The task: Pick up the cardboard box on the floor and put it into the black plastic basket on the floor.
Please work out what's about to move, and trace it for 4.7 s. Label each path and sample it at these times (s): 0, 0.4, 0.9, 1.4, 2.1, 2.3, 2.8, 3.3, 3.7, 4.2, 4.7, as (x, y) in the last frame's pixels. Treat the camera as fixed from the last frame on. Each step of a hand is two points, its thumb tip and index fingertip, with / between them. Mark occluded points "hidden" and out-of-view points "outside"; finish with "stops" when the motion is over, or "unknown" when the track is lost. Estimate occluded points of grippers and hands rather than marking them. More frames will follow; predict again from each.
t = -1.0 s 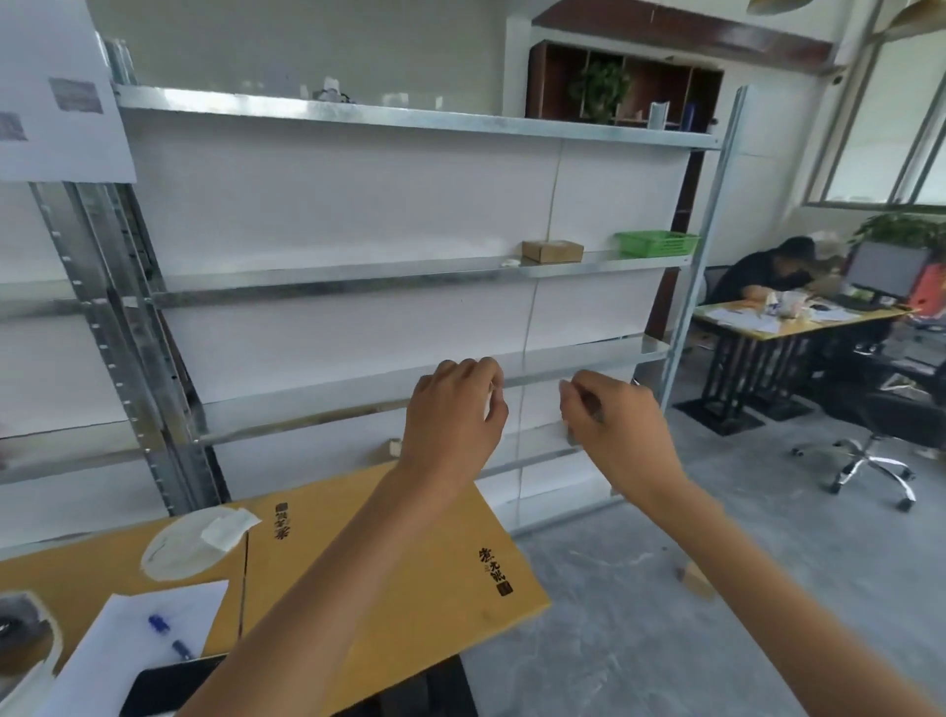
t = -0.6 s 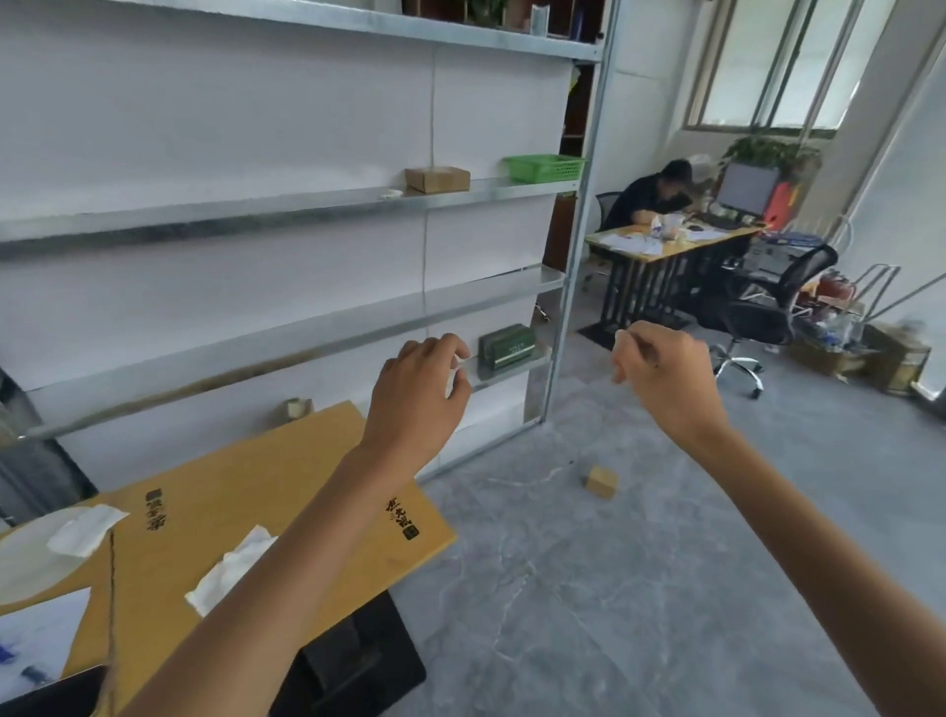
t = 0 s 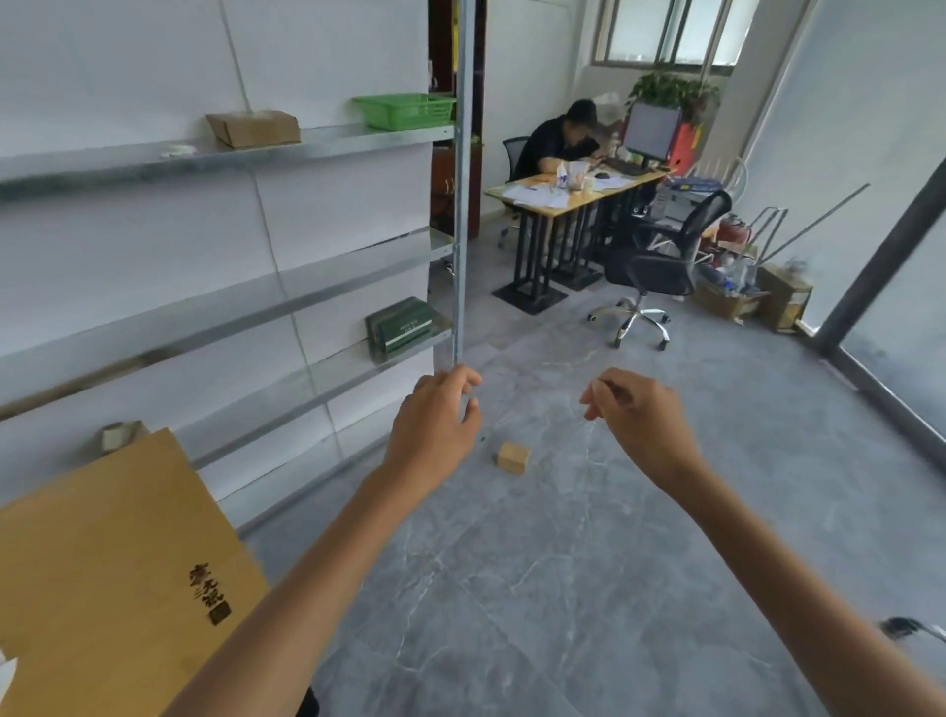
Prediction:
small cardboard box with shipping label: (511, 458) (511, 458) (511, 458) (511, 458) (511, 458) (511, 458) (521, 411) (544, 176) (531, 87) (466, 101) (385, 156)
left hand: (472, 394)/(477, 376) (530, 346)/(535, 342) (495, 322)/(501, 322) (504, 323)/(508, 325) (509, 380)/(511, 383) (495, 428)/(492, 428) (503, 414)/(507, 412) (529, 174)/(525, 168) (526, 67)/(516, 70) (460, 116)/(441, 97) (402, 162)/(360, 182)
right hand: (600, 387)/(584, 404) (653, 367)/(637, 378) (576, 336)/(566, 342) (579, 332)/(570, 336) (566, 397)/(557, 399) (543, 441)/(540, 445) (534, 408)/(536, 407) (563, 178)/(563, 164) (558, 106)/(556, 84) (495, 107)/(499, 80) (417, 144)/(414, 117)

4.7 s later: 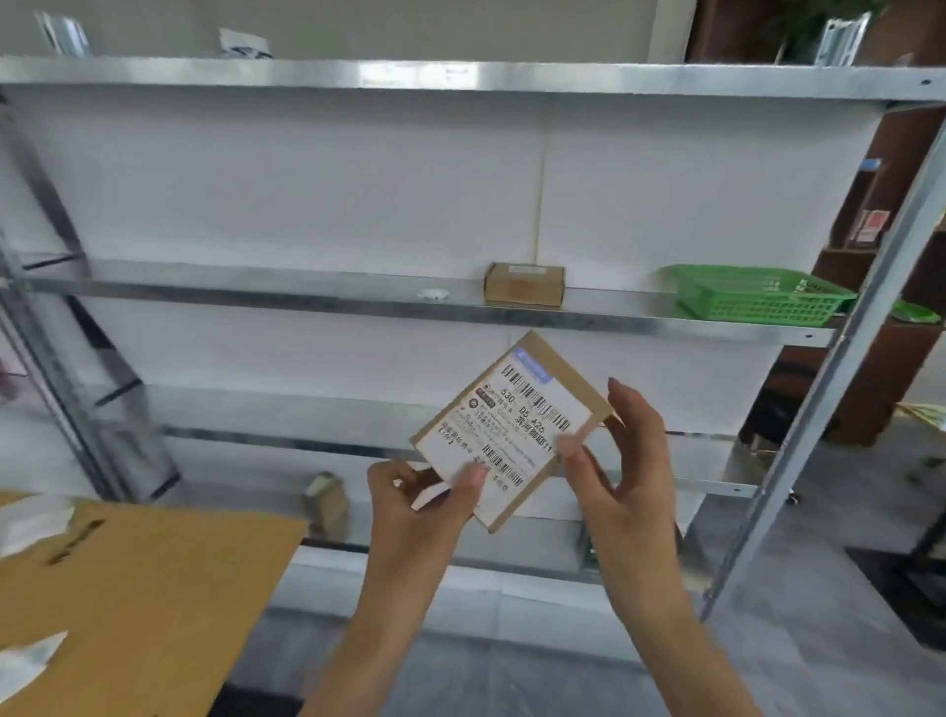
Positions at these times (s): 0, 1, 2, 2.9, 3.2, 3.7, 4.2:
small cardboard box with shipping label: (511, 429) outside outside outside outside outside outside
left hand: (485, 478)/(436, 458) outside outside outside outside outside outside
right hand: (553, 448)/(600, 383) outside outside outside outside outside outside

